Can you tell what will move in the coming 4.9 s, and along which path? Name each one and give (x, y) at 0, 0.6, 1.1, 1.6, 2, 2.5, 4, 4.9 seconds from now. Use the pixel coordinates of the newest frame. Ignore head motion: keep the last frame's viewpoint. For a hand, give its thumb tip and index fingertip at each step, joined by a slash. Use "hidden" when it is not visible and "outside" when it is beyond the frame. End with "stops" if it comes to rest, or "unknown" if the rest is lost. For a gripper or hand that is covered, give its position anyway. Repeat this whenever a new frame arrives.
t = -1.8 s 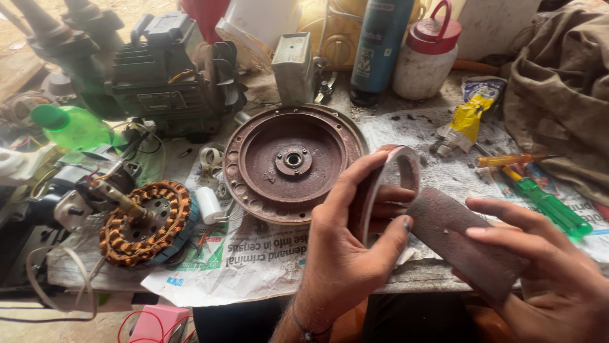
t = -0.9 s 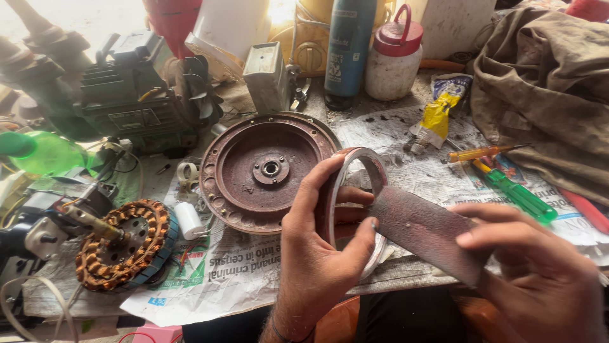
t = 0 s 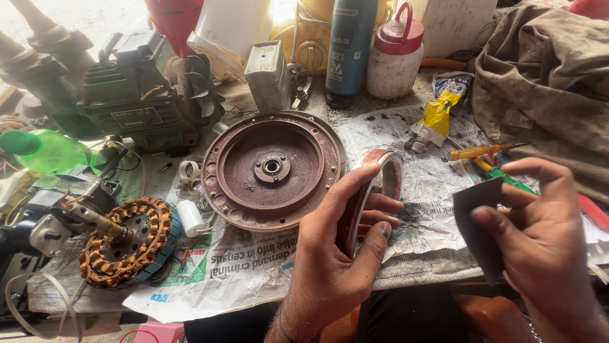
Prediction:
metal rotor ring: (372, 204) (395, 220) (388, 216) (385, 214) (376, 203) (373, 203) (387, 200) (400, 200)
dark sandpaper piece: (481, 229) (432, 264) (442, 250) (429, 244) (459, 237) (447, 208) hidden hidden
left hand: (383, 228)/(375, 163) (406, 264)/(417, 199) (419, 268)/(406, 191) (416, 263)/(401, 184) (393, 224)/(356, 159) (365, 222)/(351, 169) (376, 220)/(369, 180) (396, 210)/(395, 175)
right hand: (482, 209)/(514, 173) (431, 247)/(436, 227) (430, 280)/(433, 237) (420, 275)/(421, 236) (476, 222)/(441, 212) (456, 232)/(445, 206) (414, 233)/(405, 216) (388, 254)/(382, 247)

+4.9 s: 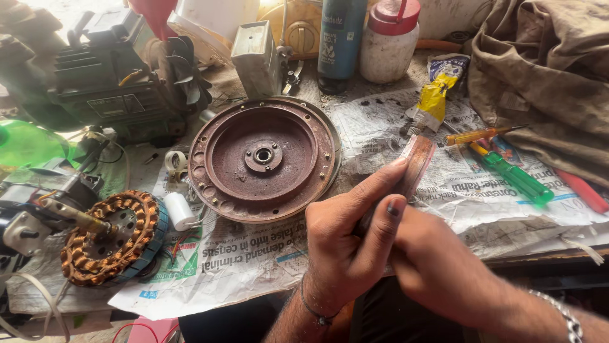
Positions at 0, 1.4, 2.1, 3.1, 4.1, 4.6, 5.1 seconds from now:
left hand: (396, 198)/(393, 160) (389, 195)/(391, 157) (393, 198)/(396, 164) (390, 199)/(393, 164) (390, 198)/(393, 163) (388, 198)/(391, 164) (388, 208)/(392, 172)
right hand: (385, 242)/(378, 236) (385, 249)/(385, 241) (382, 249)/(385, 248) (380, 240)/(379, 235) (377, 248)/(380, 243) (380, 250)/(387, 250) (427, 225)/(425, 217)

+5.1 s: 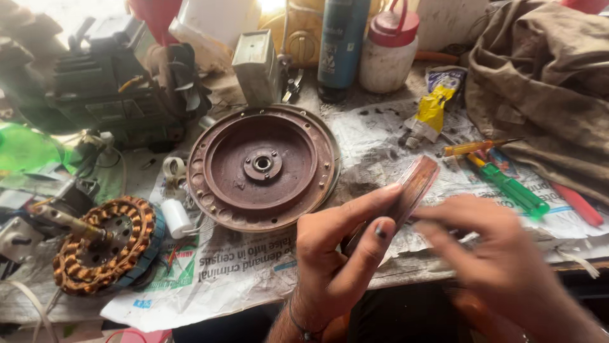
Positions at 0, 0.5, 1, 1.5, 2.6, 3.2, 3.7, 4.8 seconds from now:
metal rotor ring: (397, 205) (387, 220) (371, 198) (372, 202) (386, 206) (390, 196) (395, 206) (401, 194)
dark sandpaper piece: hidden (457, 222) (472, 220) (458, 220) hidden hidden hidden hidden
left hand: (389, 221)/(392, 185) (391, 243)/(370, 229) (372, 212)/(356, 179) (361, 210)/(352, 235) (372, 216)/(360, 242) (383, 209)/(366, 240) (381, 221)/(366, 245) (391, 196)/(379, 234)
right hand: (425, 237)/(423, 229) (463, 209)/(444, 220) (494, 191)/(457, 204) (463, 217)/(444, 202) (365, 258)/(371, 256) (383, 235)/(390, 232) (361, 257)/(368, 257) (378, 253)/(379, 250)

